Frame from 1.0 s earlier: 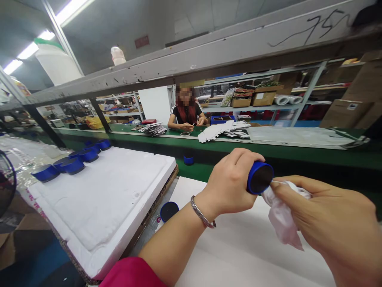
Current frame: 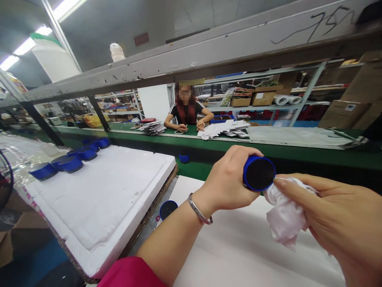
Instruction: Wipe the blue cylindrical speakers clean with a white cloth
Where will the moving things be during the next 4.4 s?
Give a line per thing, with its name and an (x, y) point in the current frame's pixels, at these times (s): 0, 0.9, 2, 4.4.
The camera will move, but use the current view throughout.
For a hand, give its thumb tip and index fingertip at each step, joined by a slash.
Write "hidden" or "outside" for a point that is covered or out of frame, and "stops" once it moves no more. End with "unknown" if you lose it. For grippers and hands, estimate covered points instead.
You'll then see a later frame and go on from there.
white cloth: (286, 212) (282, 212) (277, 213) (277, 204)
left hand: (261, 184)/(263, 160) (264, 187)/(258, 157) (258, 190)/(262, 163) (271, 187)/(252, 161)
right hand: (275, 177)/(276, 184) (270, 179)/(270, 184) (270, 184)/(268, 191) (265, 174)/(276, 179)

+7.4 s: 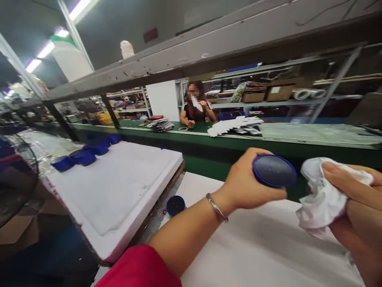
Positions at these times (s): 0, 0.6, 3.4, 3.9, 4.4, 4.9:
blue cylindrical speaker: (274, 171) (279, 176) (263, 144) (257, 149) (259, 150) (270, 164)
white cloth: hidden (306, 206) (261, 270) (261, 270) (261, 270) (307, 213)
left hand: (297, 199)/(274, 159) (306, 204)/(287, 168) (277, 163)/(259, 133) (272, 173)/(256, 139) (276, 174)/(257, 141) (296, 196)/(272, 155)

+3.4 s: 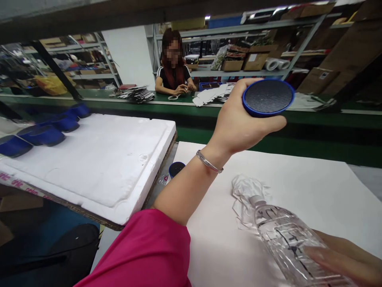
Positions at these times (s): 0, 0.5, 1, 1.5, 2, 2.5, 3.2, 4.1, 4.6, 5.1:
blue cylindrical speaker: (267, 97) (261, 104) (263, 104) (269, 118) (269, 127) (276, 131) (276, 134) (269, 128) (278, 134) (278, 137)
white cloth: (247, 198) (247, 198) (247, 198) (297, 150) (300, 147) (307, 146) (317, 146) (295, 148) (309, 158) (325, 152)
left hand: (278, 114)/(266, 86) (272, 124)/(262, 92) (275, 125)/(262, 95) (287, 141)/(270, 110) (279, 142)/(272, 114) (286, 146)/(283, 119) (287, 150)/(279, 123) (270, 137)/(273, 114) (282, 144)/(280, 118) (285, 148)/(280, 122)

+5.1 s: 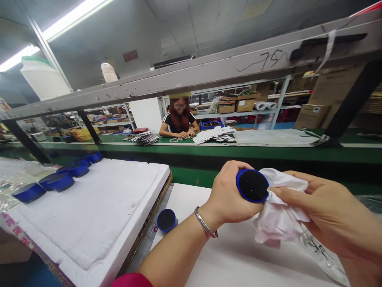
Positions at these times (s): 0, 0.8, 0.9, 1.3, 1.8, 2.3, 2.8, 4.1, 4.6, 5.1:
blue cylindrical speaker: (252, 186) (249, 182) (249, 182) (253, 187) (246, 183) (248, 185) (245, 184) (243, 178) (243, 180) (248, 188)
white cloth: (280, 210) (279, 210) (276, 212) (279, 208) (270, 210) (274, 204) (269, 208) (264, 199) (265, 205) (273, 197)
left hand: (263, 198)/(250, 172) (265, 201)/(249, 170) (263, 200)/(248, 170) (263, 203)/(251, 175) (258, 199)/(247, 173) (260, 201)/(246, 174) (256, 201)/(245, 174) (261, 201)/(248, 171) (255, 200)/(245, 171) (258, 207)/(250, 177)
right hand: (263, 200)/(266, 183) (272, 206)/(268, 182) (268, 207)/(263, 183) (264, 195)/(267, 180) (262, 198)/(262, 184) (261, 194)/(261, 182) (258, 190)/(260, 186) (252, 186)/(260, 189) (257, 187)/(263, 181) (261, 182)/(264, 180)

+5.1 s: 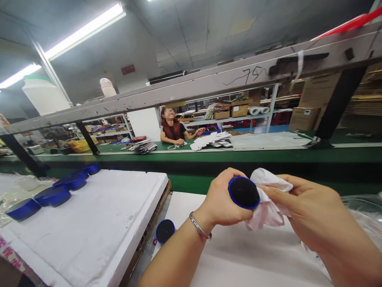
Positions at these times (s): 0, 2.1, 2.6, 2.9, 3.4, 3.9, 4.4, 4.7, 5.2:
blue cylindrical speaker: (244, 193) hidden hidden (243, 183) (238, 184) (239, 184) (239, 186) (243, 186) (239, 184)
white cloth: (268, 202) hidden hidden hidden (264, 202) (266, 210) stops

